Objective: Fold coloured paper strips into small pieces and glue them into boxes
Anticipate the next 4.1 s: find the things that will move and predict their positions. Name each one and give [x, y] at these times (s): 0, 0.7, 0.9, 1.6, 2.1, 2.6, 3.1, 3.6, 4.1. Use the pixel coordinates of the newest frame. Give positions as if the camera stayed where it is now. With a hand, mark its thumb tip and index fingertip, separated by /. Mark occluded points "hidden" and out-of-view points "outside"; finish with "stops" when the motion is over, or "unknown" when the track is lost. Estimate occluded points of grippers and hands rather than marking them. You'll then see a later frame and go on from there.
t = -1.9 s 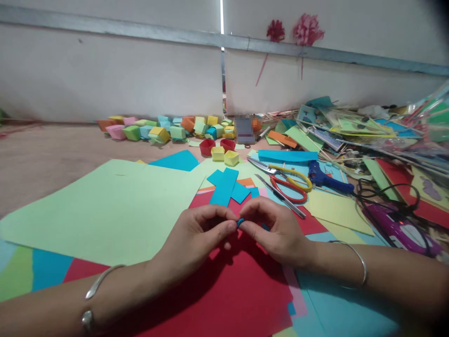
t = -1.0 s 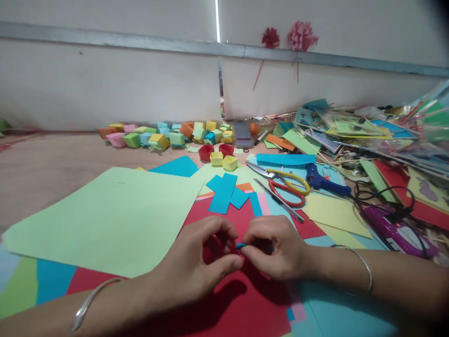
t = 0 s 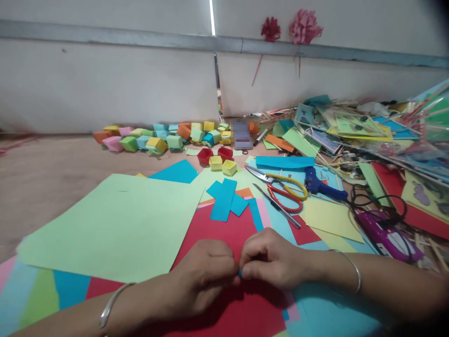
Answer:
small pleated blue paper piece: [239, 272] [242, 232] [253, 199] [253, 188] stops
blue paper strip: [223, 200] [223, 200] [223, 200] [223, 204] [235, 218] [234, 240] [234, 244] stops
left hand: [239, 270]/[230, 293] [228, 234]/[225, 233] [219, 220]/[222, 212] [222, 224]/[218, 222] [213, 217]/[222, 213] [219, 233]/[222, 239] [217, 234]/[219, 243] [209, 244]/[213, 259] [212, 246]/[213, 260]
right hand: [243, 272]/[247, 281] [244, 234]/[241, 233] [255, 202]/[253, 198] [264, 193]/[258, 194] [247, 218]/[248, 187] [246, 233]/[250, 237] [245, 227]/[248, 234] [247, 231]/[252, 239] [246, 234]/[255, 244]

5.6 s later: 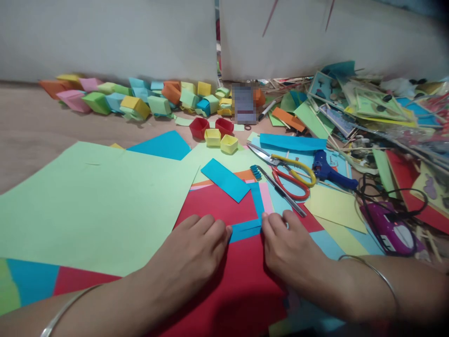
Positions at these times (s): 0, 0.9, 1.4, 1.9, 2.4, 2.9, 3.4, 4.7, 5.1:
blue paper strip: [243, 230] [224, 236] [232, 235] [234, 236] [235, 238] [234, 240] [235, 239] [238, 242] [232, 230]
left hand: [223, 235]/[220, 243] [174, 249]/[187, 255] [207, 232]/[211, 235] [212, 233]/[213, 239] [200, 239]/[204, 254] [202, 243]/[206, 259] [206, 250]/[209, 265] [226, 244]/[217, 250] [211, 230]/[201, 243]
right hand: [270, 239]/[270, 245] [257, 243]/[250, 238] [252, 225]/[252, 229] [250, 220]/[252, 223] [254, 224]/[259, 235] [252, 231]/[259, 243] [257, 241]/[261, 250] [260, 234]/[261, 245] [253, 231]/[266, 242]

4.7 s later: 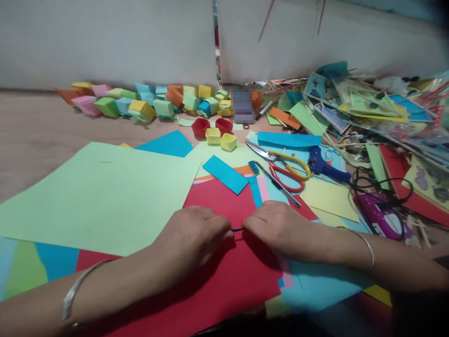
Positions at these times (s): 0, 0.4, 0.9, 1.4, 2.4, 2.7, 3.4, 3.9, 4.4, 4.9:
blue paper strip: [237, 228] [231, 217] [235, 205] [223, 204] [221, 198] [221, 202] [219, 204] [223, 197] [234, 188] [231, 189]
left hand: [226, 229]/[218, 236] [212, 216]/[203, 228] [208, 202]/[195, 214] [243, 210]/[239, 235] [245, 222]/[231, 232] [244, 227]/[232, 236] [243, 228]/[235, 240] [238, 218]/[233, 205] [238, 219]/[231, 210] [233, 219]/[229, 227]
right hand: [257, 221]/[258, 231] [251, 218]/[262, 227] [270, 204]/[266, 211] [247, 219]/[244, 209] [237, 226]/[238, 230] [239, 224]/[240, 229] [239, 225]/[241, 219] [237, 225]/[244, 222] [241, 216]/[238, 220] [243, 218]/[235, 217]

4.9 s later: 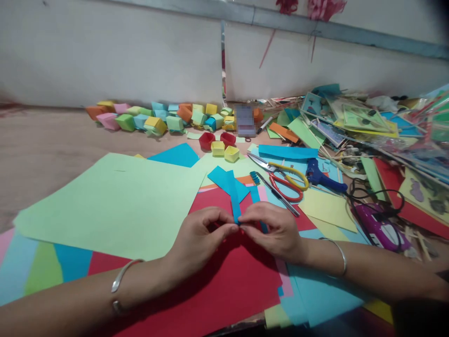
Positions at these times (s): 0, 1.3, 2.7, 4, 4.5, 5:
blue paper strip: [234, 198] [236, 202] [236, 206] [250, 265] [247, 256] [245, 256]
left hand: [234, 225]/[231, 233] [239, 229]/[235, 240] [247, 233]/[236, 244] [246, 235]/[236, 234] [245, 236]/[237, 231] [241, 226]/[227, 222]
right hand: [244, 224]/[237, 223] [248, 231]/[242, 232] [243, 247]/[244, 247] [249, 229]/[244, 233] [246, 234]/[244, 230] [246, 233]/[238, 241]

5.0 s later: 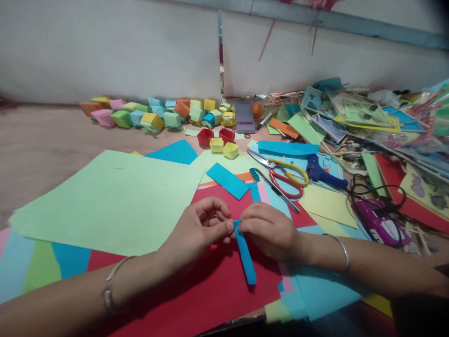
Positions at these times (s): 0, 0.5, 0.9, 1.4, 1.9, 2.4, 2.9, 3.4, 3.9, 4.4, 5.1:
blue paper strip: [245, 253] [242, 219] [237, 210] [244, 247] [244, 247] [245, 252] [240, 233] [244, 226] [239, 219] [242, 243] [241, 242]
left hand: [241, 223]/[226, 219] [243, 227]/[230, 221] [244, 231]/[235, 224] [246, 234]/[237, 233] [246, 234]/[235, 227] [250, 233]/[232, 228] [242, 223]/[227, 221] [243, 224]/[232, 222] [245, 230]/[232, 218] [244, 234]/[234, 232] [243, 232]/[236, 227]
right hand: [246, 230]/[238, 238] [245, 225]/[247, 225] [241, 229]/[244, 220] [248, 232]/[245, 232] [248, 227]/[244, 232] [250, 231]/[248, 241] [245, 227]/[244, 233] [247, 228]/[250, 228] [243, 230]/[243, 222] [248, 230]/[244, 236] [240, 230]/[245, 226]

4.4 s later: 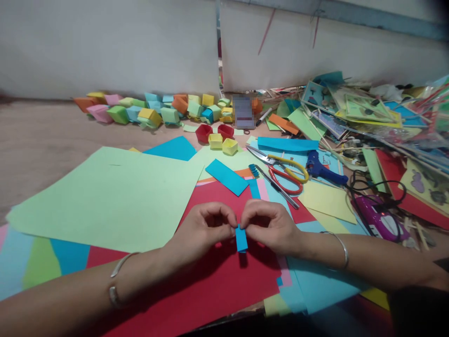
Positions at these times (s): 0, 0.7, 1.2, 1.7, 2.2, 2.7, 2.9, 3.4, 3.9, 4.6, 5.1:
blue paper strip: [241, 239] [240, 237] [239, 227] [238, 220] [241, 214] [237, 215] [238, 222] [241, 221] [239, 229] [235, 217] [238, 216]
left hand: [243, 230]/[233, 228] [242, 227]/[235, 222] [239, 216]/[223, 216] [238, 218]/[226, 217] [236, 221]/[233, 218] [240, 221]/[234, 218] [240, 225]/[234, 223] [247, 224]/[240, 222] [242, 227]/[234, 226] [238, 215]/[231, 215] [242, 222]/[231, 217]
right hand: [246, 226]/[243, 231] [239, 225]/[244, 222] [248, 220]/[236, 228] [246, 218]/[242, 222] [243, 217]/[242, 209] [240, 222]/[241, 219] [243, 223]/[243, 221] [247, 221]/[244, 217] [244, 227]/[242, 226] [243, 220]/[237, 226] [241, 215]/[245, 214]

